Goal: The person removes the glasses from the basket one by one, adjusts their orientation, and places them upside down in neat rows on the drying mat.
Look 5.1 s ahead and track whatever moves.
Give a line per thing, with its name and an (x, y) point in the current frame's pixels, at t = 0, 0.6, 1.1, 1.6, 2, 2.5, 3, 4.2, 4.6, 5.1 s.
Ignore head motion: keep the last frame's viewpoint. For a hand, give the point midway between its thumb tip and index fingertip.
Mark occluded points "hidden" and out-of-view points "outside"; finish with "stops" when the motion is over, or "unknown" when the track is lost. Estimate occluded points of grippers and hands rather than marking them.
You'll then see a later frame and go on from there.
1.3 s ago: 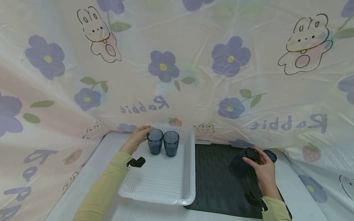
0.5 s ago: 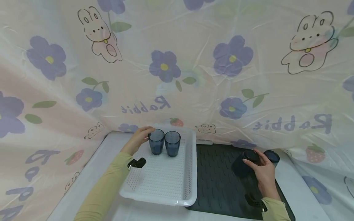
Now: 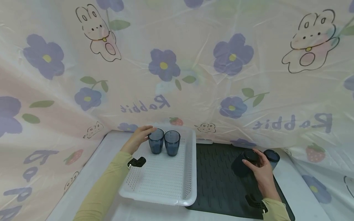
blue translucent glass: (156, 141) (156, 141) (156, 141) (156, 141) (156, 142) (156, 143) (156, 146) (156, 149) (156, 148) (155, 146)
left hand: (156, 128) (158, 132) (158, 134) (157, 135) (158, 135) (158, 138) (158, 140) (156, 143) (154, 141) (150, 141)

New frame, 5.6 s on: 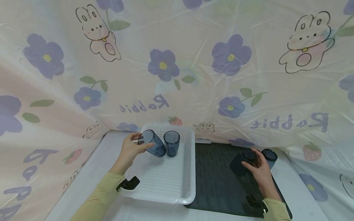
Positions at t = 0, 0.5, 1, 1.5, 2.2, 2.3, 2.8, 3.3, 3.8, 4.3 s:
blue translucent glass: (154, 144) (156, 143) (159, 142) (165, 140) (173, 139) (173, 139) (177, 140) (179, 140) (182, 140) (189, 142)
left hand: (148, 139) (147, 138) (149, 138) (153, 136) (160, 136) (161, 136) (164, 138) (166, 138) (170, 138) (177, 140)
right hand: (250, 155) (251, 154) (251, 153) (251, 153) (252, 153) (252, 153) (252, 150) (254, 142) (248, 140) (241, 140)

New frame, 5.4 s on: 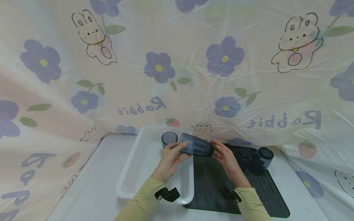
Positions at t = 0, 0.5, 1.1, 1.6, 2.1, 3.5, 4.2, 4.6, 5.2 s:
blue translucent glass: (196, 145) (196, 146) (199, 146) (205, 145) (211, 146) (221, 153) (225, 155) (224, 155) (221, 157)
left hand: (184, 143) (183, 143) (185, 143) (184, 144) (171, 141) (155, 139) (152, 137) (151, 135) (153, 133)
right hand: (216, 142) (208, 146) (211, 146) (217, 144) (224, 143) (231, 147) (231, 149) (230, 149) (226, 149)

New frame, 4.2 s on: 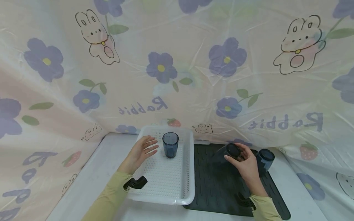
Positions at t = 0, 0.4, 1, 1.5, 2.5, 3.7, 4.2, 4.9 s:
blue translucent glass: (226, 156) (225, 156) (222, 158) (221, 159) stops
left hand: (153, 137) (152, 135) (154, 133) (157, 131) (161, 131) (171, 133) (172, 138) (172, 139)
right hand: (233, 150) (231, 150) (227, 150) (225, 151) (223, 153) stops

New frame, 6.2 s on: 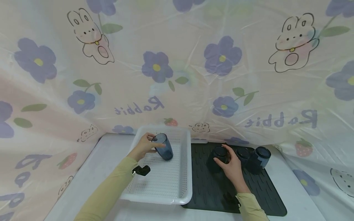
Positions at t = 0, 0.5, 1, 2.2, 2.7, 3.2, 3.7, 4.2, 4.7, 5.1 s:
blue translucent glass: (163, 147) (162, 148) (161, 149) (164, 144) (166, 143) (170, 143) (172, 142) (174, 142) (177, 141) (181, 140)
left hand: (161, 142) (159, 142) (157, 142) (155, 139) (156, 139) (159, 139) (161, 139) (162, 139) (165, 137) (168, 136)
right hand: (221, 152) (220, 152) (220, 152) (221, 152) (221, 151) (221, 151) (222, 151) (222, 150) (224, 144) (225, 139)

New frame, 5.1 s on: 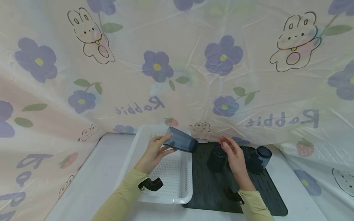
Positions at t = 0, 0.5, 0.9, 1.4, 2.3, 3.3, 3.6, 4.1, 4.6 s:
blue translucent glass: (181, 140) (186, 141) (189, 143) (190, 144) (193, 143) (210, 140) (214, 143) (212, 146) (209, 149)
left hand: (169, 136) (173, 137) (176, 139) (178, 140) (180, 140) (183, 143) (181, 141) (177, 139) (175, 140)
right hand: (226, 139) (217, 141) (211, 143) (206, 144) (207, 144) (226, 139) (228, 139) (222, 141) (216, 144)

